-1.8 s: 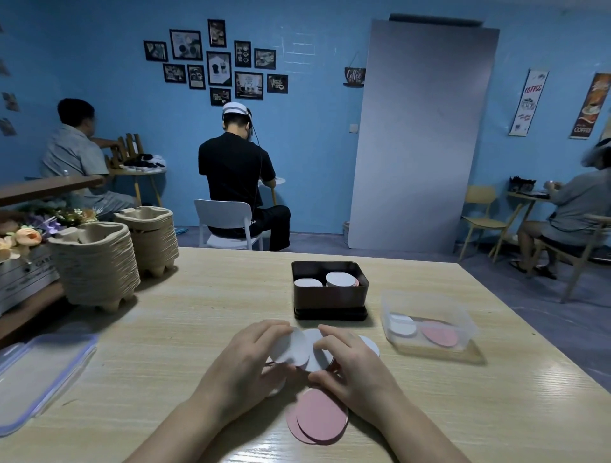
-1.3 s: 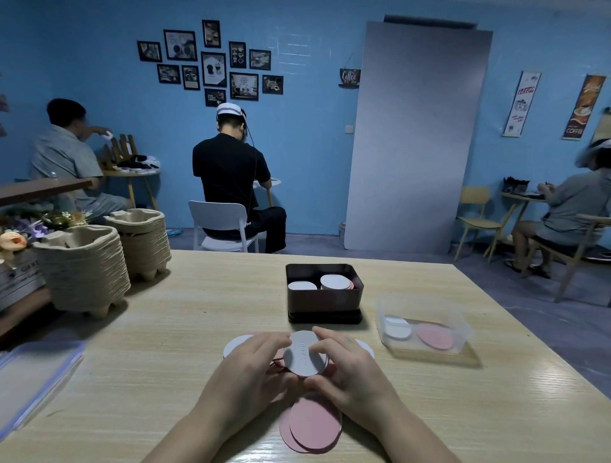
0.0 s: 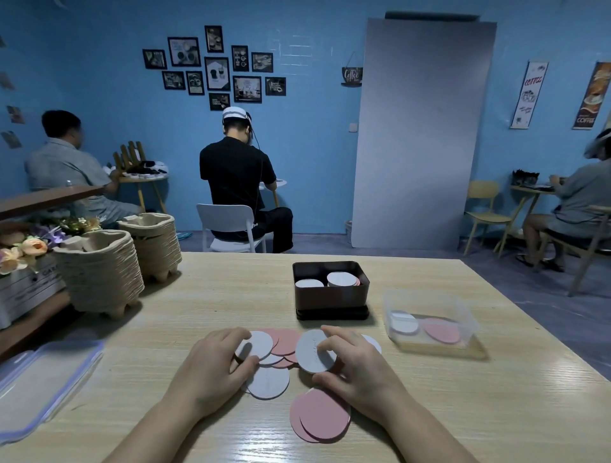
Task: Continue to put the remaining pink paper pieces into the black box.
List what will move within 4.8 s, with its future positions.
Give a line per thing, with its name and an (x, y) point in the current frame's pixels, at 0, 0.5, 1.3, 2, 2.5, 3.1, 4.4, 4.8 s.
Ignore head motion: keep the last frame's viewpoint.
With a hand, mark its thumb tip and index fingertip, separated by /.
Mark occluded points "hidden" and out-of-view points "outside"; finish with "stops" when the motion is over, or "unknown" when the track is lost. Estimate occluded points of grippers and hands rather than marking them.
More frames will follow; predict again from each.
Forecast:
stack of white and pink paper discs: (315, 351) (317, 348) (314, 350) (317, 347) (316, 349) (318, 350) (314, 350) (320, 322)
white paper disc: (255, 346) (303, 346) (314, 350) (317, 347) (316, 349) (323, 351) hidden hidden
pink paper disc: hidden hidden (262, 341) (262, 341) (262, 342) (304, 348) (314, 350) (320, 322)
left hand: (255, 357)/(251, 342) (299, 370)/(293, 346) (297, 370)/(295, 357) (266, 346)/(260, 325) (269, 350)/(259, 322) (302, 369)/(298, 349) (296, 370)/(298, 356) (304, 338)/(306, 323)
right hand: (314, 379)/(323, 357) (315, 375)/(319, 337) (314, 377)/(319, 353) (315, 375)/(325, 355) (315, 376)/(324, 356) (315, 374)/(319, 343) (312, 377)/(325, 357) (319, 343)/(334, 330)

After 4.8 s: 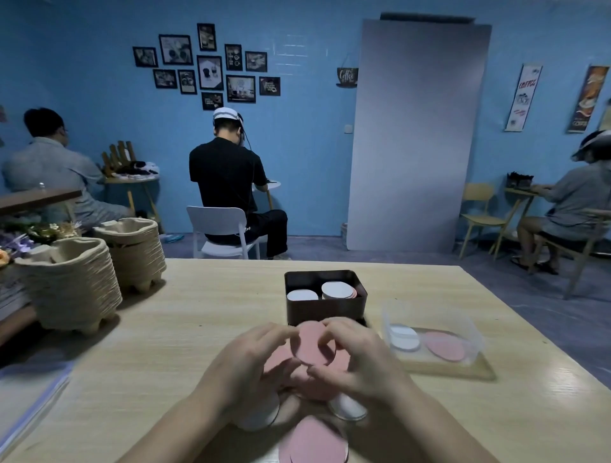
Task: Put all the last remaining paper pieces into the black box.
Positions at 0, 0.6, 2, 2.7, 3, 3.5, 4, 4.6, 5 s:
stack of white and pink paper discs: (313, 344) (305, 280) (302, 295) stops
pink paper disc: (313, 344) (305, 278) hidden hidden hidden hidden hidden hidden hidden
stack of pink and white paper discs: (318, 443) (318, 443) (318, 443) (318, 442) (323, 423) (343, 387) (339, 386) (309, 390) (311, 390)
white paper disc: hidden hidden hidden hidden (309, 457) (319, 449) (293, 396) (304, 396) (310, 395)
left hand: (296, 361)/(298, 344) (283, 313)/(291, 299) (271, 382)/(268, 380) (278, 423)/(280, 403) (278, 422)/(282, 398) outside/(321, 410) (293, 423)/(291, 378) (300, 425)/(295, 378) (291, 420)/(297, 387)
right hand: (312, 367)/(330, 352) (303, 292)/(315, 281) (327, 397)/(331, 395) outside/(308, 422) (317, 459)/(317, 412) (331, 414)/(340, 384) (330, 416)/(334, 381) (305, 425)/(308, 385) (309, 424)/(311, 387)

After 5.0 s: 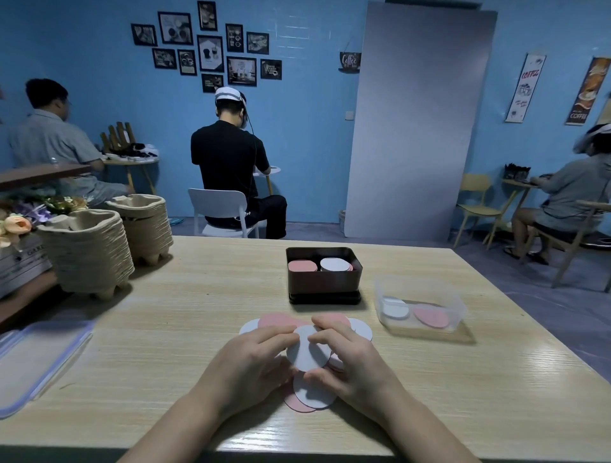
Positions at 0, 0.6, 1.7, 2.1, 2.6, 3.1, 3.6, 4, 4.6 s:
stack of pink and white paper discs: (309, 348) (312, 347) (344, 346) (334, 352) (317, 349) (319, 351) (331, 344) (335, 342) (317, 347)
white paper disc: (309, 348) (312, 347) (344, 346) (335, 353) hidden hidden hidden hidden hidden
white paper disc: (315, 389) (315, 389) (309, 368) (305, 351) (318, 349) (319, 351) (331, 344) (336, 342) hidden
pink paper disc: (297, 400) (297, 400) (297, 400) (297, 400) (297, 400) (297, 400) (307, 378) (300, 353) (322, 347)
left hand: (292, 369)/(298, 342) (291, 364)/(300, 341) (304, 390)/(305, 349) (298, 374)/(297, 343) (304, 372)/(303, 339) (299, 367)/(303, 349) (304, 403)/(303, 354) (299, 376)/(292, 342) (299, 369)/(301, 338)
right hand: (308, 372)/(310, 342) (310, 372)/(314, 344) (335, 371)/(347, 347) (327, 381)/(329, 339) (316, 377)/(318, 340) (317, 380)/(320, 347) (325, 371)/(331, 340) (328, 367)/(333, 334) (321, 373)/(327, 348)

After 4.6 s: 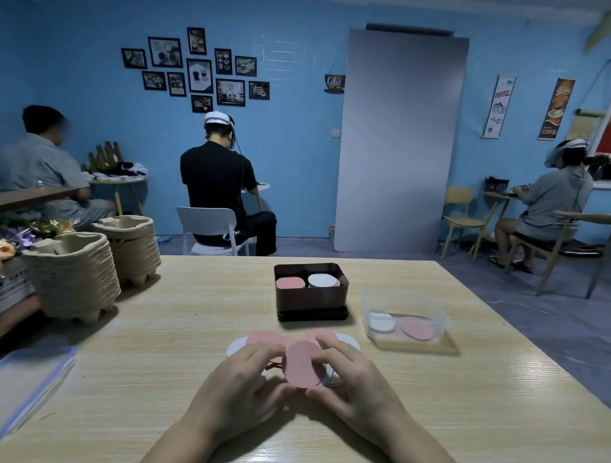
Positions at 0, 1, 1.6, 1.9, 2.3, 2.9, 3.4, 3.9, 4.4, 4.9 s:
stack of pink and white paper discs: (305, 364) (306, 367) (316, 313) (330, 267) (323, 270) (322, 277) stops
pink paper disc: (305, 364) (305, 367) (315, 308) (329, 262) (322, 265) hidden hidden hidden hidden hidden
bunch of pink and white paper discs: (321, 337) (321, 337) (321, 337) (321, 337) (321, 337) (321, 337) (321, 341) (297, 356) (307, 351) (337, 345)
left hand: (287, 388)/(289, 355) (285, 383)/(289, 370) (290, 329)/(292, 310) (285, 304)/(288, 288) (284, 300)/(287, 290) (274, 328)/(276, 321) (267, 355)/(266, 350) (270, 358)/(268, 350) (273, 357)/(269, 350) (298, 363)/(296, 342)
right hand: (308, 390)/(314, 365) (303, 395)/(312, 368) (313, 332)/(325, 314) (327, 277)/(335, 265) (315, 275)/(331, 271) (320, 311)/(323, 314) (317, 348)/(322, 333) (294, 370)/(295, 340) (309, 365)/(299, 334) (333, 360)/(334, 332)

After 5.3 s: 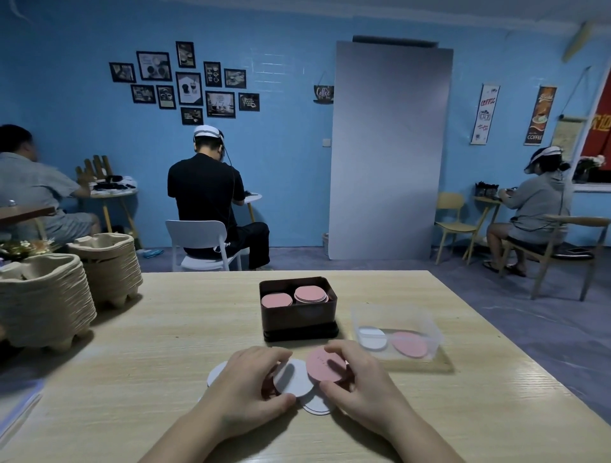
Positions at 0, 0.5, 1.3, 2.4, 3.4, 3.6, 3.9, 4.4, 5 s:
bunch of pink and white paper discs: (326, 365) (288, 377) (289, 378) (285, 381) (291, 374) (292, 374) (296, 369) (299, 366) (286, 379)
white paper disc: (293, 378) (280, 377) (289, 378) hidden hidden hidden hidden hidden hidden
pink paper disc: hidden hidden hidden hidden (260, 375) (260, 375) (264, 375) (260, 372) (283, 379)
left hand: (294, 398)/(292, 356) (280, 400)/(275, 364) (269, 395)/(270, 365) (282, 404)/(278, 366) (254, 387)/(255, 365) (251, 392)/(253, 353) (264, 390)/(267, 352) (260, 385)/(255, 349) (278, 399)/(278, 372)
right hand: (322, 382)/(324, 349) (286, 400)/(282, 352) (287, 403)/(286, 364) (284, 405)/(280, 362) (286, 403)/(288, 360) (286, 400)/(290, 361) (290, 394)/(293, 357) (292, 391)/(295, 357) (283, 407)/(281, 358)

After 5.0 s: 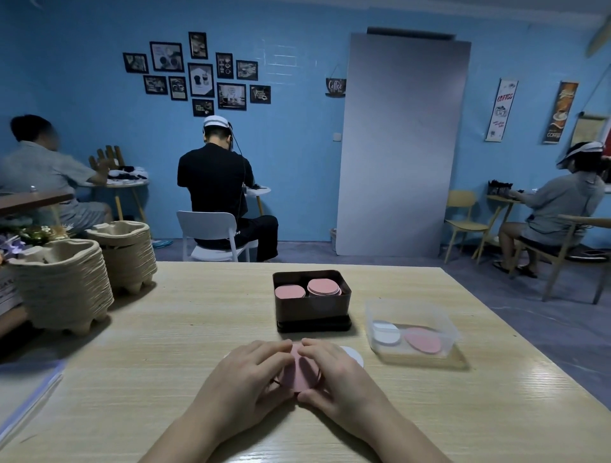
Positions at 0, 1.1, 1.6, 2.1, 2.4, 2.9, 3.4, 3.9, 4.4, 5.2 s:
pink paper disc: (299, 369) (305, 364) (306, 365) (311, 362) hidden hidden hidden hidden hidden hidden
white paper disc: hidden (251, 368) (244, 364) (284, 367) (297, 371) (301, 365) (299, 369) (304, 368) (305, 368) hidden
white paper disc: hidden hidden hidden hidden hidden hidden hidden (246, 367) (270, 363) (299, 368)
left hand: (293, 389)/(293, 362) (269, 376)/(268, 360) (248, 377)/(242, 346) (286, 394)/(279, 358) (301, 397)/(291, 365) (283, 383)/(283, 366) (282, 388)/(281, 370) (249, 376)/(245, 357) (270, 388)/(264, 358) (282, 390)/(279, 376)
right hand: (298, 396)/(296, 349) (301, 393)/(309, 368) (302, 391)/(309, 368) (303, 388)/(306, 354) (298, 398)/(300, 368) (299, 392)/(307, 364) (298, 398)/(306, 372) stops

